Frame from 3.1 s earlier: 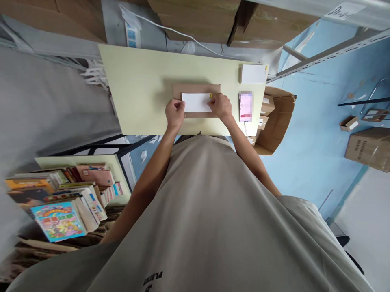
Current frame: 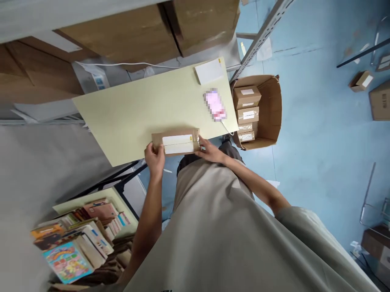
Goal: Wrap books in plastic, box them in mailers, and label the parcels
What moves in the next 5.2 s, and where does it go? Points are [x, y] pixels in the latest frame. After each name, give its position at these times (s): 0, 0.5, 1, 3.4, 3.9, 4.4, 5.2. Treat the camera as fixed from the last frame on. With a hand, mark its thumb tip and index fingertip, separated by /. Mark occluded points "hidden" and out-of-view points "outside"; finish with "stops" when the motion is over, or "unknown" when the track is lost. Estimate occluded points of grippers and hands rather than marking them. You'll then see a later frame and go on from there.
flat cardboard mailer parcel: [176, 142] [219, 156] [247, 180] hidden [244, 91] stops
white shipping label: [177, 140] [222, 155] [249, 178] hidden [244, 92] stops
small taped cardboard parcel: [248, 115] [248, 115] [248, 115] [248, 115] [247, 110] [258, 103] [269, 86]
right hand: [195, 152]/[193, 136] [225, 162]/[218, 147] [254, 180]/[248, 169] unknown

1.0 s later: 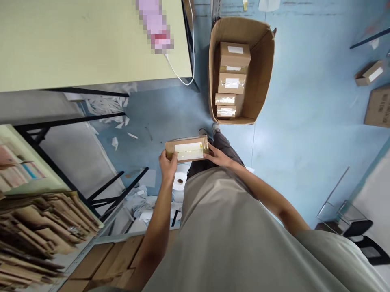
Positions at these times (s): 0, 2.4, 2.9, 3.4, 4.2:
flat cardboard mailer parcel: [187, 150] hidden [229, 50] stops
white shipping label: [188, 148] hidden [229, 51] stops
small taped cardboard parcel: [232, 83] [232, 83] [228, 75] [239, 65] [258, 44]

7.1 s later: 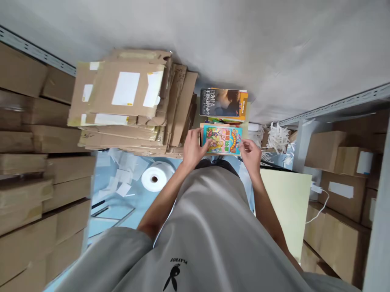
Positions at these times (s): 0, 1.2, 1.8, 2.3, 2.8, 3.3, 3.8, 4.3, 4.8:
turquoise children's storybook: [222, 140] [198, 135] [240, 155] [296, 232] [329, 273] [325, 267] [326, 258] [323, 258] [317, 240]
left hand: [211, 140]/[205, 132] [163, 133]/[169, 128] [212, 172]/[215, 156] [297, 237]/[286, 226] [319, 291]/[317, 276] [339, 281]/[320, 261] [323, 276]/[321, 259] [333, 266]/[312, 242] [317, 264]/[307, 247]
right hand: [238, 143]/[240, 142] [221, 139]/[220, 144] [233, 180]/[244, 170] [302, 256]/[304, 243] [333, 291]/[319, 268] outside/[317, 270] [337, 284]/[319, 257] [339, 291]/[324, 267] [318, 260]/[310, 243]

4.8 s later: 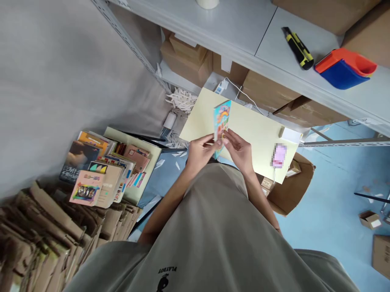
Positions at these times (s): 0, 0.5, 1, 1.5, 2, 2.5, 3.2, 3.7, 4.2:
turquoise children's storybook: [221, 124] [227, 134] [228, 137] [228, 132] [222, 138] [216, 137] [234, 110] [213, 116] [207, 111]
left hand: [224, 141]/[222, 139] [209, 139]/[206, 137] [209, 141]/[207, 138] [212, 138]/[204, 139] [209, 131]/[206, 139] [207, 134]/[204, 132] [216, 134]/[209, 126] [196, 127]/[201, 124] [189, 120]/[194, 119]
right hand: [224, 138]/[225, 130] [233, 141]/[230, 140] [235, 144]/[232, 139] [242, 139]/[243, 128] [236, 137]/[237, 147] [236, 144]/[231, 140] [243, 131]/[240, 131] [216, 130]/[218, 132] [210, 122]/[213, 121]

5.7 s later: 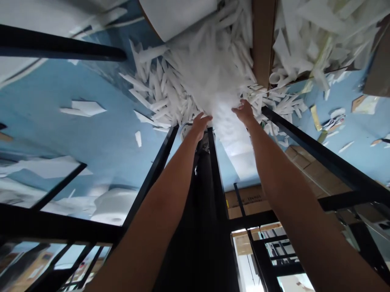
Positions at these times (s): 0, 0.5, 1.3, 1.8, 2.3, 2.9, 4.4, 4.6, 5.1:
translucent plastic wrap sheet: [219, 101] [229, 95] hidden hidden hidden hidden outside outside outside
left hand: [210, 116]/[208, 111] [199, 134]/[206, 141] unknown
right hand: [234, 109]/[237, 101] [252, 108]/[254, 119] unknown

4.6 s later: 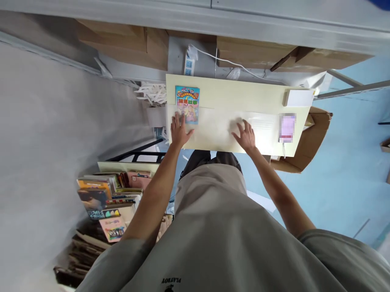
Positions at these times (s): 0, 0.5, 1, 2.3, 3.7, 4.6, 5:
turquoise children's storybook: [187, 105] [165, 97] [173, 91] [275, 136] [270, 135] [263, 142] [236, 133]
translucent plastic wrap sheet: [219, 127] [221, 127] [221, 129] [223, 127] [214, 123] [209, 123] [201, 124]
left hand: [197, 129]/[184, 114] [189, 108]/[182, 104] [185, 92]/[179, 91] [241, 123]/[236, 125] [251, 137]/[246, 132] [231, 141]/[228, 141] [223, 141]/[224, 145]
right hand: [235, 131]/[238, 122] [200, 123]/[201, 125] [200, 124]/[202, 125] [269, 145]/[268, 147] [251, 123]/[253, 128] unknown

